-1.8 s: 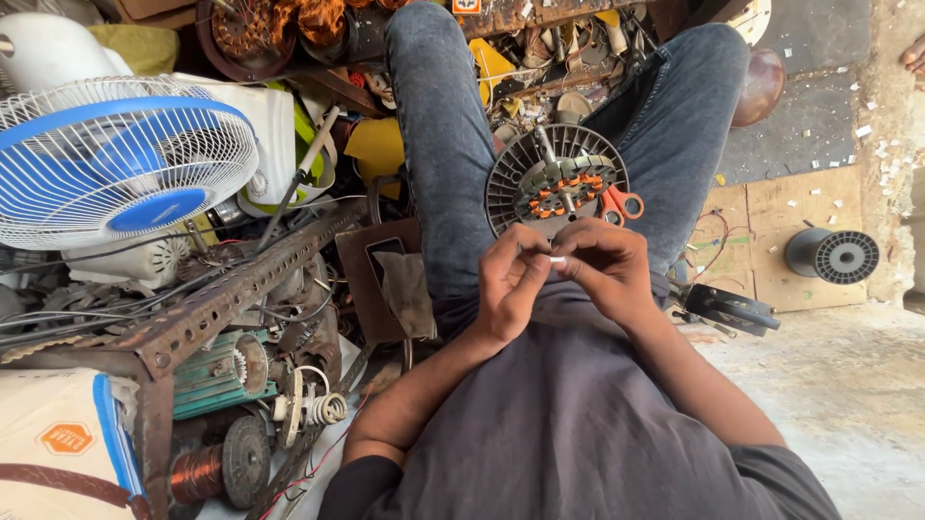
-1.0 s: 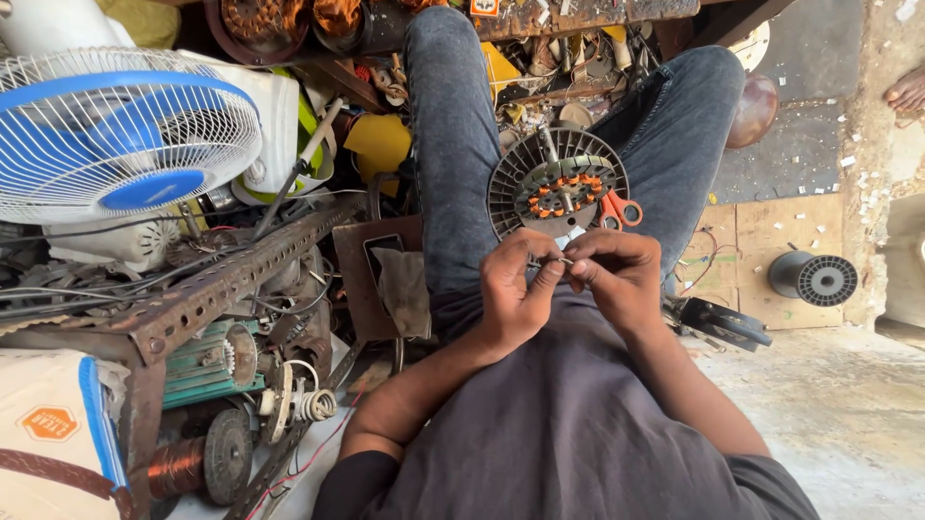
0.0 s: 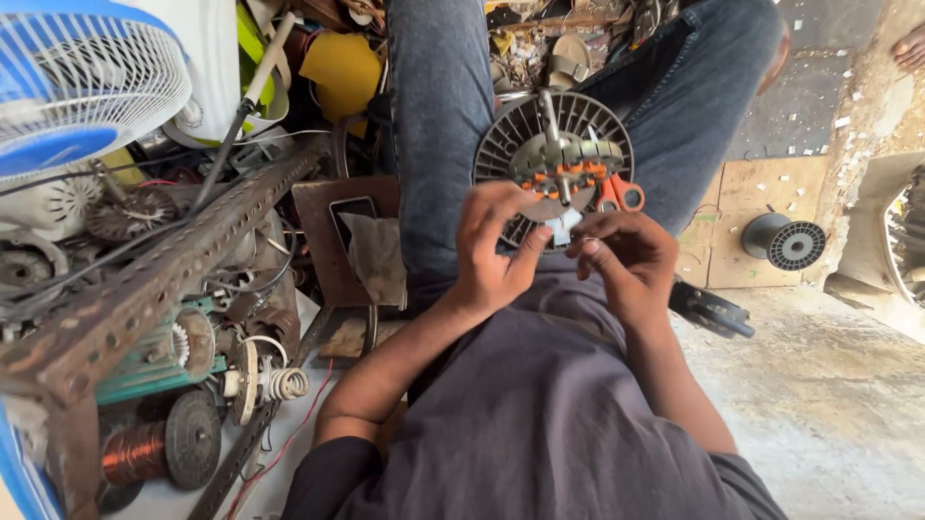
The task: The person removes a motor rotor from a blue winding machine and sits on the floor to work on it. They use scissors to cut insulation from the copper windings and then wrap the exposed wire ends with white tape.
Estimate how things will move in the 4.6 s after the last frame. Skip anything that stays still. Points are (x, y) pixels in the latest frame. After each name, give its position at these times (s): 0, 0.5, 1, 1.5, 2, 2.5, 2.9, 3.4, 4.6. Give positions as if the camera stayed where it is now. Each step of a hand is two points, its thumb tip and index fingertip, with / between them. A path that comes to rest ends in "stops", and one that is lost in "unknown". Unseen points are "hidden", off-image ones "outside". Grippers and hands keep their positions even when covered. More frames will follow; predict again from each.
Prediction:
fan motor stator with copper windings and shaft: (561, 170) (563, 199) (558, 201) (563, 202) (564, 205) (566, 204) (569, 205) stops
small white insulation paper piece: (575, 243) (585, 218) (572, 211) (573, 209) hidden hidden hidden hidden hidden
left hand: (549, 223)/(532, 197) (559, 217)/(544, 177) (553, 208)/(550, 186) (555, 211)/(548, 188) (555, 212)/(550, 190) (557, 214)/(552, 190) (562, 213)/(555, 191) (561, 222)/(555, 199) (556, 214)/(551, 199)
right hand: (588, 242)/(595, 235) (595, 210)/(605, 209) (591, 212)/(583, 200) (592, 220)/(583, 200) (590, 222)/(585, 199) (588, 220)/(589, 201) (584, 212)/(587, 202) (585, 217)/(580, 209) (581, 215)/(579, 204)

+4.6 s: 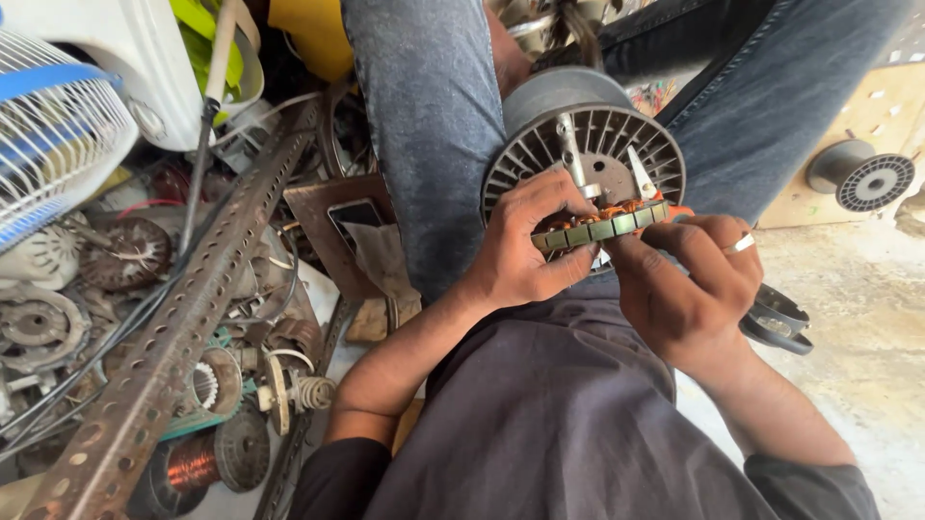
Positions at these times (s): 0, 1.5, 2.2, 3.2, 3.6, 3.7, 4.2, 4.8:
fan motor stator with copper windings and shaft: (600, 227) (588, 208) (590, 247) (587, 275) (605, 276) (599, 274) (624, 380) (617, 350)
left hand: (589, 241)/(581, 221) (618, 277)/(604, 229) (595, 265)/(586, 228) (598, 277)/(588, 246) (607, 283)/(595, 251) (613, 282)/(589, 241) (635, 370)/(620, 360) (640, 355)/(618, 306)
right hand: (621, 238)/(619, 233) (637, 269)/(694, 242) (617, 251)/(632, 259) (604, 259)/(610, 267) (628, 265)/(627, 265) (644, 266)/(648, 258) (665, 361)/(723, 349) (661, 330)/(704, 308)

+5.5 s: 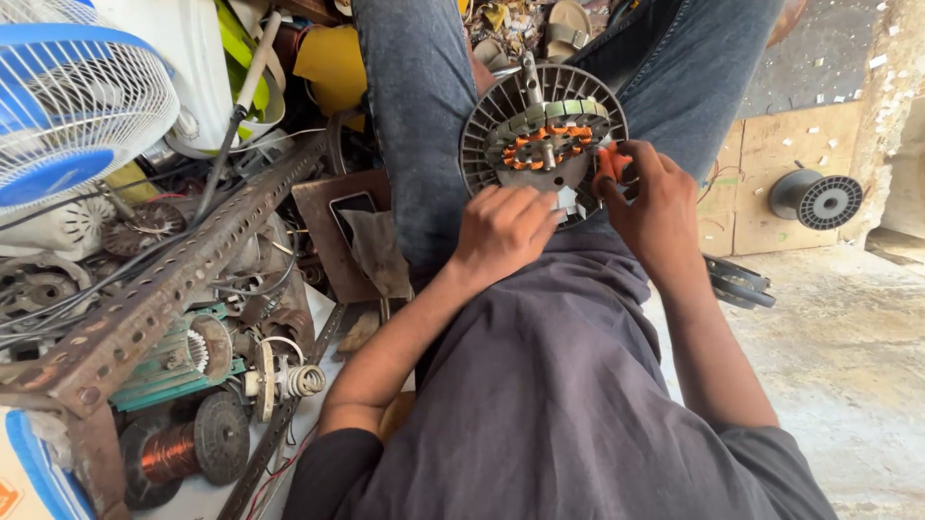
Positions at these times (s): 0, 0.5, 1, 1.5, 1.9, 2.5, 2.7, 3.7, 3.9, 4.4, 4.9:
orange-handled scissors: (607, 160) (643, 155) (586, 225) (577, 235) (588, 232) (589, 229) (590, 229) (589, 237) (591, 233) (624, 134) (613, 147)
small white insulation paper piece: hidden hidden (539, 187) (557, 189) (565, 188) (565, 186) (556, 184) (560, 194) (561, 192) (549, 199) (559, 207)
left hand: (559, 212)/(553, 195) (541, 220)/(539, 208) (537, 193)/(538, 180) (550, 196)/(550, 184) (557, 194)/(560, 183) (559, 193)/(561, 183) (549, 186)/(556, 174) (559, 196)/(544, 189) (558, 195)/(546, 186) (547, 196)/(547, 192) (558, 210)/(559, 207)
right hand: (604, 184)/(621, 150) (636, 182)/(648, 148) (577, 260)/(581, 218) (563, 269)/(565, 231) (572, 266)/(577, 233) (573, 258)/(580, 235) (572, 257)/(580, 236) (576, 271)/(581, 243) (577, 264)/(584, 243) (620, 160)/(643, 155) (617, 164)/(628, 154)

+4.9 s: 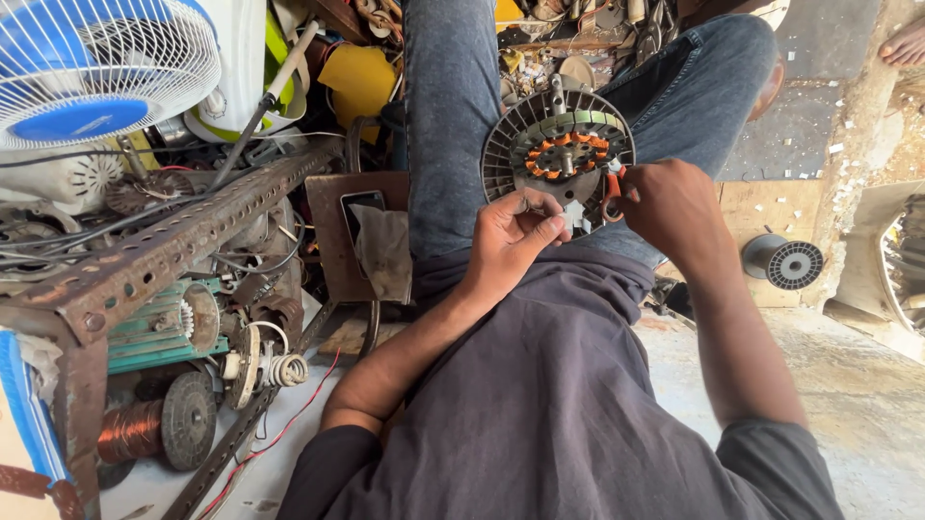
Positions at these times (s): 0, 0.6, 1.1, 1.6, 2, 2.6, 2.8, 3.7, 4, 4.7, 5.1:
fan motor stator with copper windings and shaft: (567, 146) (567, 146) (567, 146) (567, 146) (567, 146) (567, 146) (567, 146) (595, 177) (595, 175) (595, 182) (598, 182)
small white insulation paper piece: (562, 218) (583, 237) (582, 233) (587, 236) (591, 239) (589, 239) (595, 231) (618, 195) (606, 190) hidden hidden
left hand: (561, 220)/(562, 218) (581, 236)/(571, 233) (579, 238)/(572, 228) (570, 244)/(564, 231) (592, 239)/(583, 237) (588, 248)/(590, 237) (588, 242)/(591, 236) (583, 204)/(591, 197) (582, 204)/(589, 193) (577, 209)/(593, 196) (585, 214)/(599, 197)
right hand: (614, 194)/(625, 187) (594, 241)/(590, 235) (585, 246)/(589, 234) (578, 243)/(578, 232) (600, 244)/(599, 236) (597, 234)/(600, 230) (599, 241)/(602, 229) (623, 190)/(629, 190) (605, 189)/(617, 190) (606, 196)/(616, 197) (602, 193)/(608, 185)

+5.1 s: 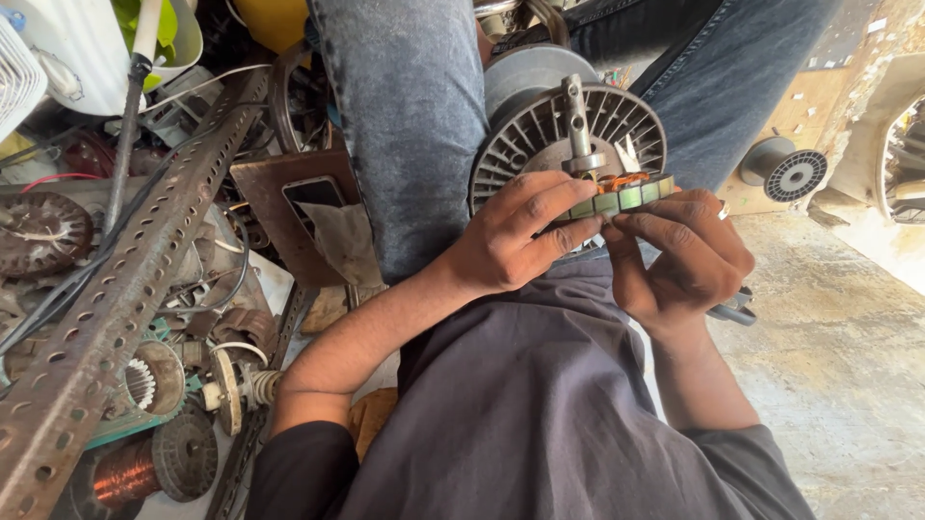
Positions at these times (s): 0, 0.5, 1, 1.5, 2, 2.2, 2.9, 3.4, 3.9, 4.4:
fan motor stator with copper windings and shaft: (607, 198) (606, 197) (596, 198) (602, 187) (603, 185) (604, 188) (604, 223) stops
orange-handled scissors: (632, 166) (632, 166) (632, 166) (632, 166) (632, 166) (632, 166) (632, 166) (661, 225) (674, 220) (656, 282)
left hand: (587, 231)/(607, 217) (586, 223)/(609, 213) (588, 220)/(567, 133) (609, 238)/(594, 150) (608, 239)/(619, 213) (615, 241)/(610, 206) (590, 291)/(596, 280) (581, 260)/(589, 249) (597, 268)/(594, 254) (580, 274)/(572, 264)
right hand: (611, 216)/(621, 212) (609, 216)/(619, 212) (609, 223)/(619, 212) (626, 224)/(661, 225) (634, 246)/(701, 232) (641, 249)/(709, 231) (672, 234)/(689, 216) (644, 255)/(677, 221) (665, 247)/(678, 206) (644, 308)/(659, 268)

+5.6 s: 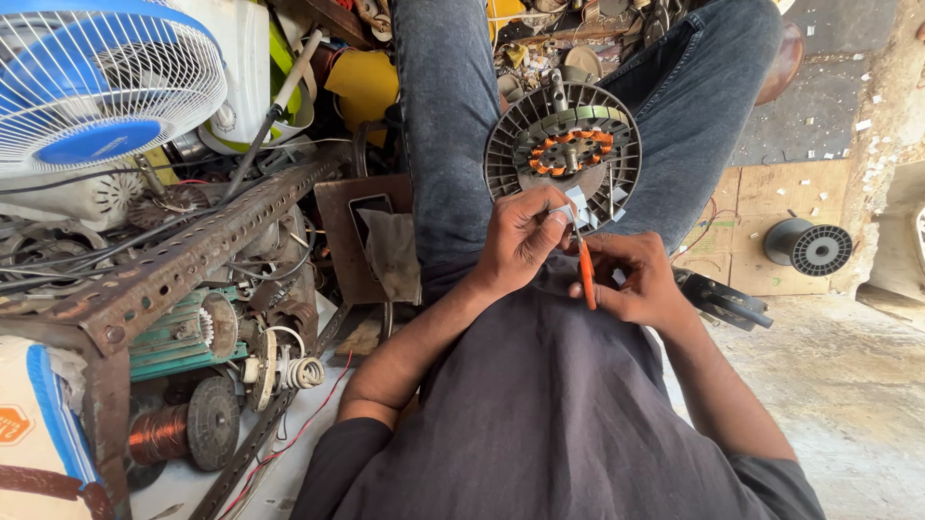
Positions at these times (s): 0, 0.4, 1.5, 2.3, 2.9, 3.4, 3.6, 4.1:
orange-handled scissors: (584, 257) (583, 258) (585, 250) (590, 263) (613, 237) (628, 180) (617, 180) (620, 177)
small white insulation paper piece: (564, 212) (563, 212) (562, 207) (567, 221) (560, 213) (561, 218) (568, 222) (589, 238)
left hand: (565, 213)/(572, 221) (565, 212)/(567, 226) (559, 207)/(563, 204) (564, 218)/(561, 198) (554, 217)/(560, 189) (558, 223)/(561, 215) (567, 229)/(567, 224) (585, 244)/(584, 242)
right hand: (568, 292)/(566, 246) (568, 291)/(568, 249) (568, 275)/(575, 250) (579, 295)/(579, 262) (592, 257)/(608, 231) (617, 203)/(634, 175) (610, 214)/(616, 198) (598, 236)/(595, 235)

